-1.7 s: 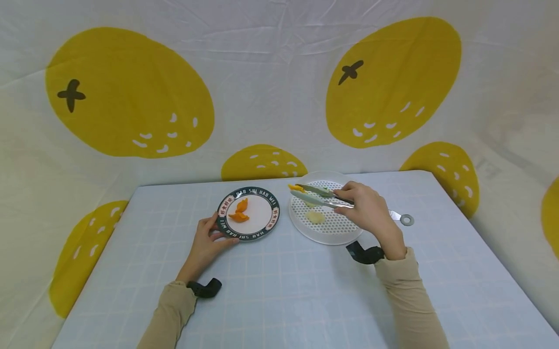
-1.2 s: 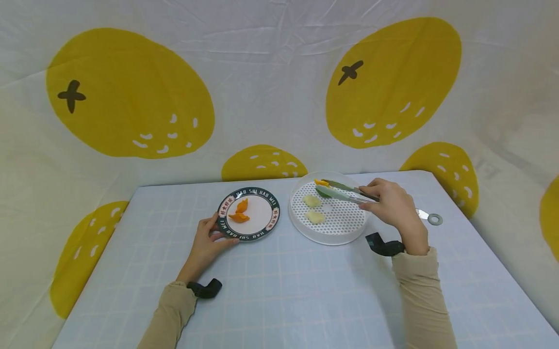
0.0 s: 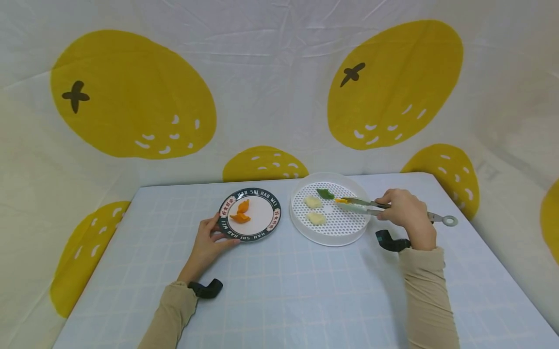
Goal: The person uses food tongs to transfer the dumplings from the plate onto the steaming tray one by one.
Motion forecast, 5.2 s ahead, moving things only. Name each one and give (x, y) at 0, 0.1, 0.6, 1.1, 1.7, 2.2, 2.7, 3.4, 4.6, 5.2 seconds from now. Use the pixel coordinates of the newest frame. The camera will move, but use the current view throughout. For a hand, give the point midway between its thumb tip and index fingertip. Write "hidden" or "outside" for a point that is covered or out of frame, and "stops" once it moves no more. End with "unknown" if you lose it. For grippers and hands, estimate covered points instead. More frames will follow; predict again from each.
metal tongs with green tips: (388, 209) (386, 210) (385, 209) (389, 209) (375, 201) (352, 197) (324, 196) (285, 210) (278, 223) (278, 222)
right hand: (379, 210) (378, 211) (376, 211) (377, 210) (367, 199) (343, 194) (313, 195) (276, 211) (270, 227) (270, 224)

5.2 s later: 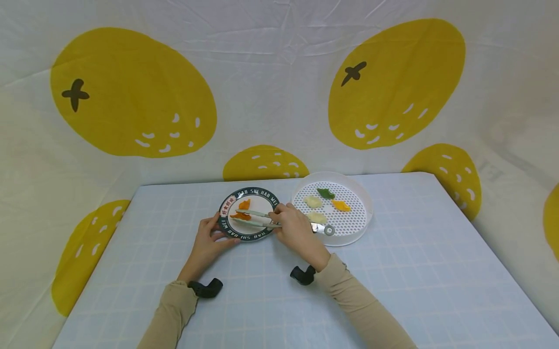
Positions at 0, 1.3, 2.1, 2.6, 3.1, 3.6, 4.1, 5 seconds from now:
metal tongs with green tips: (279, 222) (286, 224) (300, 215) (331, 212) (367, 213) (384, 217) (387, 216) (386, 212)
orange dumpling: (241, 217) (244, 221) (255, 210) (282, 205) (316, 204) (334, 210) stops
right hand: (270, 224) (276, 225) (287, 217) (321, 213) (358, 214) (372, 219) (376, 216) (374, 212)

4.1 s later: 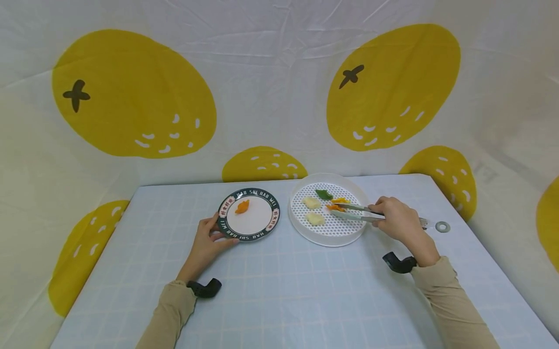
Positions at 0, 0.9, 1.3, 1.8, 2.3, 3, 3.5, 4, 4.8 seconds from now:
metal tongs with green tips: (384, 216) (384, 213) (369, 207) (335, 198) (298, 199) (286, 201) (284, 205) (287, 204) (323, 205)
orange dumpling: (243, 207) (243, 207) (243, 207) (243, 207) (243, 207) (243, 207) (242, 206) (243, 203) (274, 201)
right hand: (374, 217) (371, 213) (356, 208) (323, 198) (286, 202) (274, 204) (273, 208) (277, 206) (313, 207)

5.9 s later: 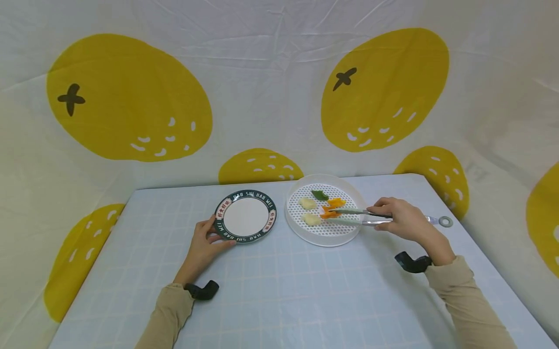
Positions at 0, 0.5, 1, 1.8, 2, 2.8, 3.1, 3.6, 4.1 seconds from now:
metal tongs with green tips: (386, 217) (384, 216) (387, 215) (341, 219) (321, 228) (295, 255) (292, 258) (298, 256) (301, 259)
right hand: (373, 221) (371, 220) (372, 219) (329, 219) (309, 227) (283, 254) (282, 259) (289, 256) (290, 254)

